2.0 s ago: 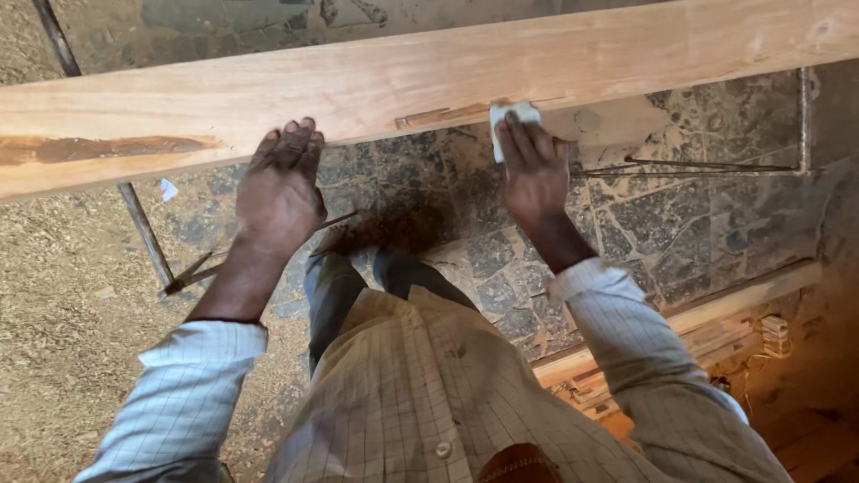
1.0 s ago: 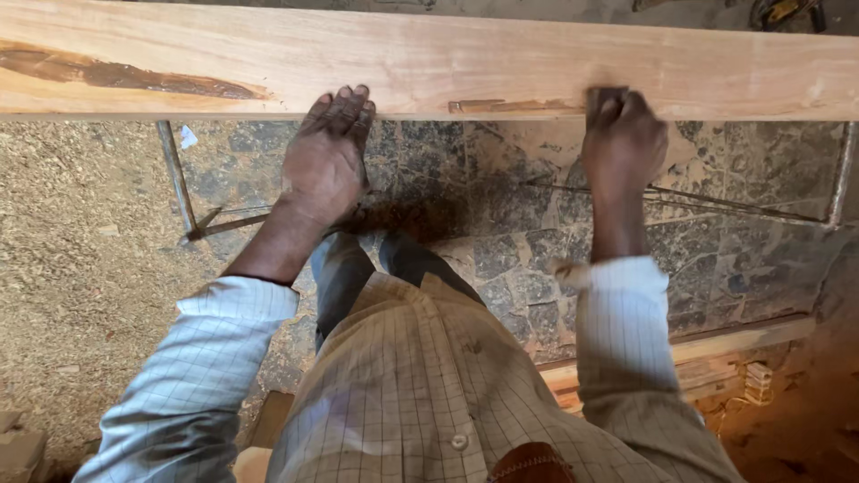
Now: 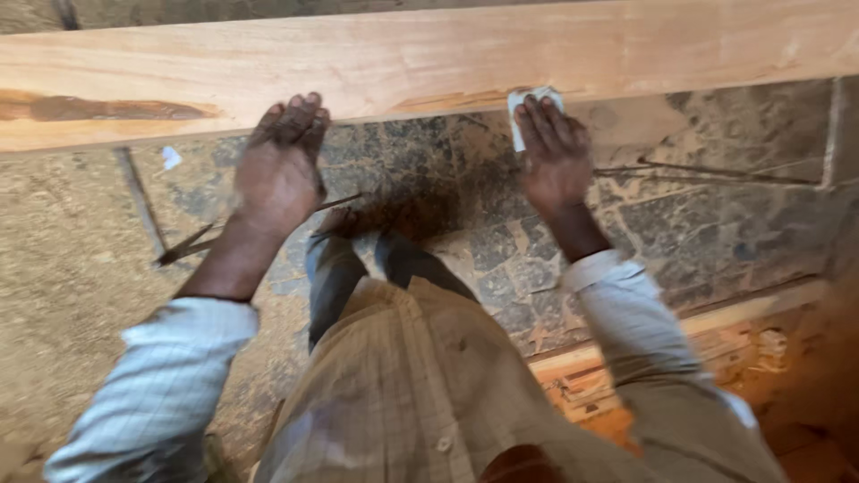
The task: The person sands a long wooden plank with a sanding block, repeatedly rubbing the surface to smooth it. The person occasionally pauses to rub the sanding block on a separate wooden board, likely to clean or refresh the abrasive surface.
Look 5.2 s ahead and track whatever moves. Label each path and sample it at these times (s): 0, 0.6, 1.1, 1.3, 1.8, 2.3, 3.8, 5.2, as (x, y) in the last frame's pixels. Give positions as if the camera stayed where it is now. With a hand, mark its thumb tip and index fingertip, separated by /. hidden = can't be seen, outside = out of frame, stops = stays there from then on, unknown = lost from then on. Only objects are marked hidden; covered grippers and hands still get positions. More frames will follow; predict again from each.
small flat metal putty scraper: (534, 115) (485, 111) (432, 130) (432, 182) (417, 123) (462, 163) (363, 148) (402, 157)
left hand: (296, 148)/(309, 116) (303, 146)/(315, 111) (310, 146)/(316, 107) (302, 142)/(317, 105) (307, 153)/(320, 114) (309, 149)/(320, 109) (317, 151)/(327, 110) (212, 333)/(196, 297)
right hand: (524, 138)/(520, 108) (488, 118)/(482, 94) (432, 166)/(420, 131) (423, 174)/(410, 148) (417, 160)/(408, 123) (466, 170)/(471, 165) (363, 153)/(364, 133) (401, 145)/(405, 128)

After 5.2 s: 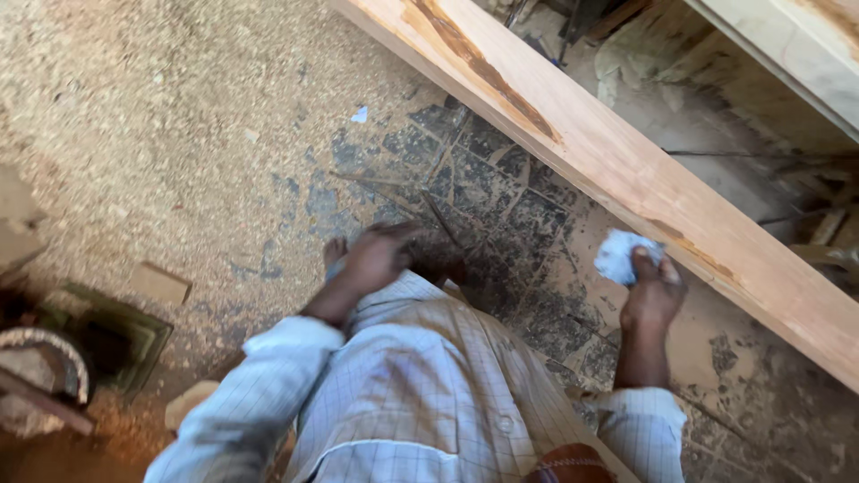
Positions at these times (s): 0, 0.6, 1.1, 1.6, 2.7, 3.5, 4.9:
small flat metal putty scraper: (625, 256) (539, 136) (480, 72) outside outside (475, 56) outside
left hand: (406, 259)/(422, 228) (189, 227)/(199, 197) (163, 106)/(180, 80) outside outside outside outside
right hand: (636, 249)/(643, 242) (545, 133)/(557, 124) (493, 58)/(492, 72) outside (415, 7)/outside (474, 63)/(481, 65) outside

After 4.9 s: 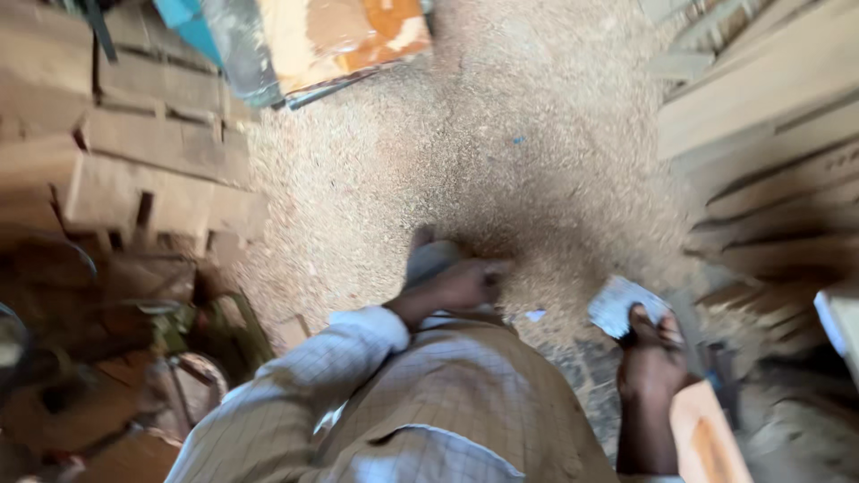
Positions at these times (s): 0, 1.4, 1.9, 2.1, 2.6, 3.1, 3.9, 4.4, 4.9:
small flat metal putty scraper: (625, 307) outside (420, 32) (377, 5) (402, 38) outside outside outside outside
left hand: (494, 293)/(510, 263) (448, 104)/(415, 81) (452, 111)/(413, 93) (462, 105)/(415, 91) (463, 100)/(415, 90) stops
right hand: (637, 308)/(643, 300) outside (414, 21)/(408, 16) (379, 1)/(378, 1) (403, 32)/(402, 34) outside outside outside outside

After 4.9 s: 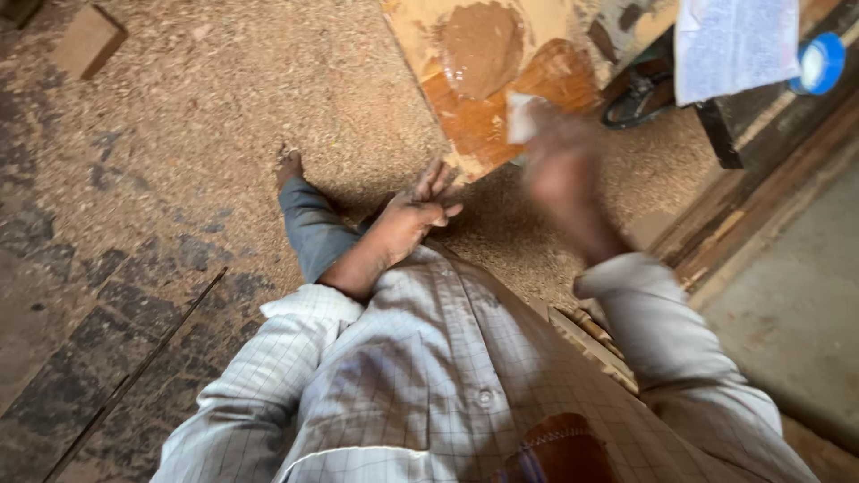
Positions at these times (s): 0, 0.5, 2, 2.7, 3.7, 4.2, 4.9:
small flat metal putty scraper: (526, 118) (578, 93) (497, 134) (545, 59) (520, 106) (527, 153) (500, 155)
right hand: (535, 128)/(526, 118) (583, 90)/(593, 75) (511, 137)/(515, 118) (550, 65)/(549, 51) (532, 108)/(535, 86) (536, 168)/(525, 148) (514, 144)/(509, 132)

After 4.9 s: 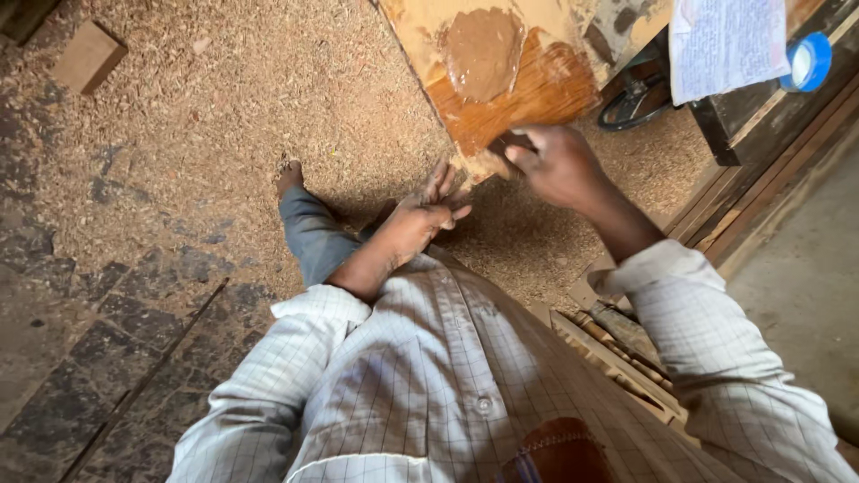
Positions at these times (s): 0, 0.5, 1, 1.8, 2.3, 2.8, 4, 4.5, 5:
small flat metal putty scraper: (502, 153) (547, 153) (527, 133) (535, 92) (567, 61) (554, 23) (532, 139) (564, 51) (511, 135)
right hand: (516, 142)/(510, 130) (564, 154)/(560, 135) (539, 120)/(544, 108) (540, 90)/(543, 76) (581, 47)/(581, 53) (565, 17)/(574, 12) (545, 165)/(537, 139) (576, 45)/(582, 46) (516, 131)/(520, 129)

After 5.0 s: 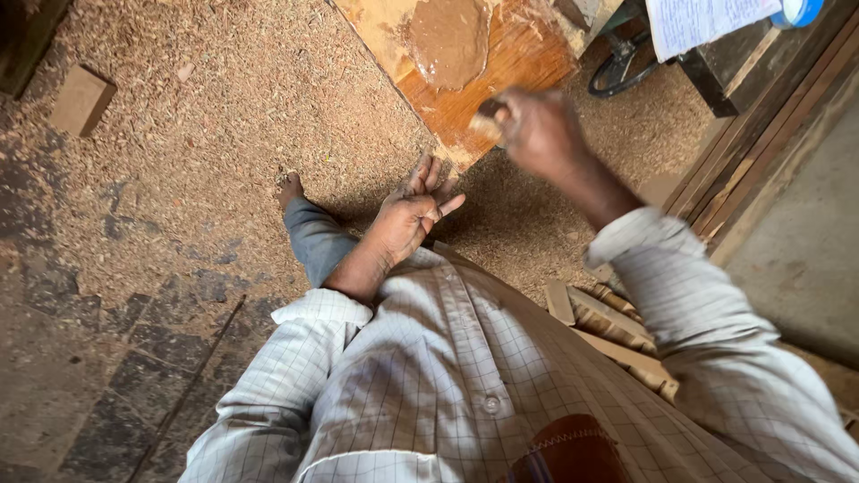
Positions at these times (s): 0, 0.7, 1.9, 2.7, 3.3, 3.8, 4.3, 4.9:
small flat metal putty scraper: (491, 115) (469, 239) outside outside outside outside outside outside
left hand: (433, 210)/(427, 155) (206, 71)/(215, 65) outside outside outside outside outside outside
right hand: (496, 110)/(500, 108) (478, 253)/(483, 231) outside outside outside outside outside outside

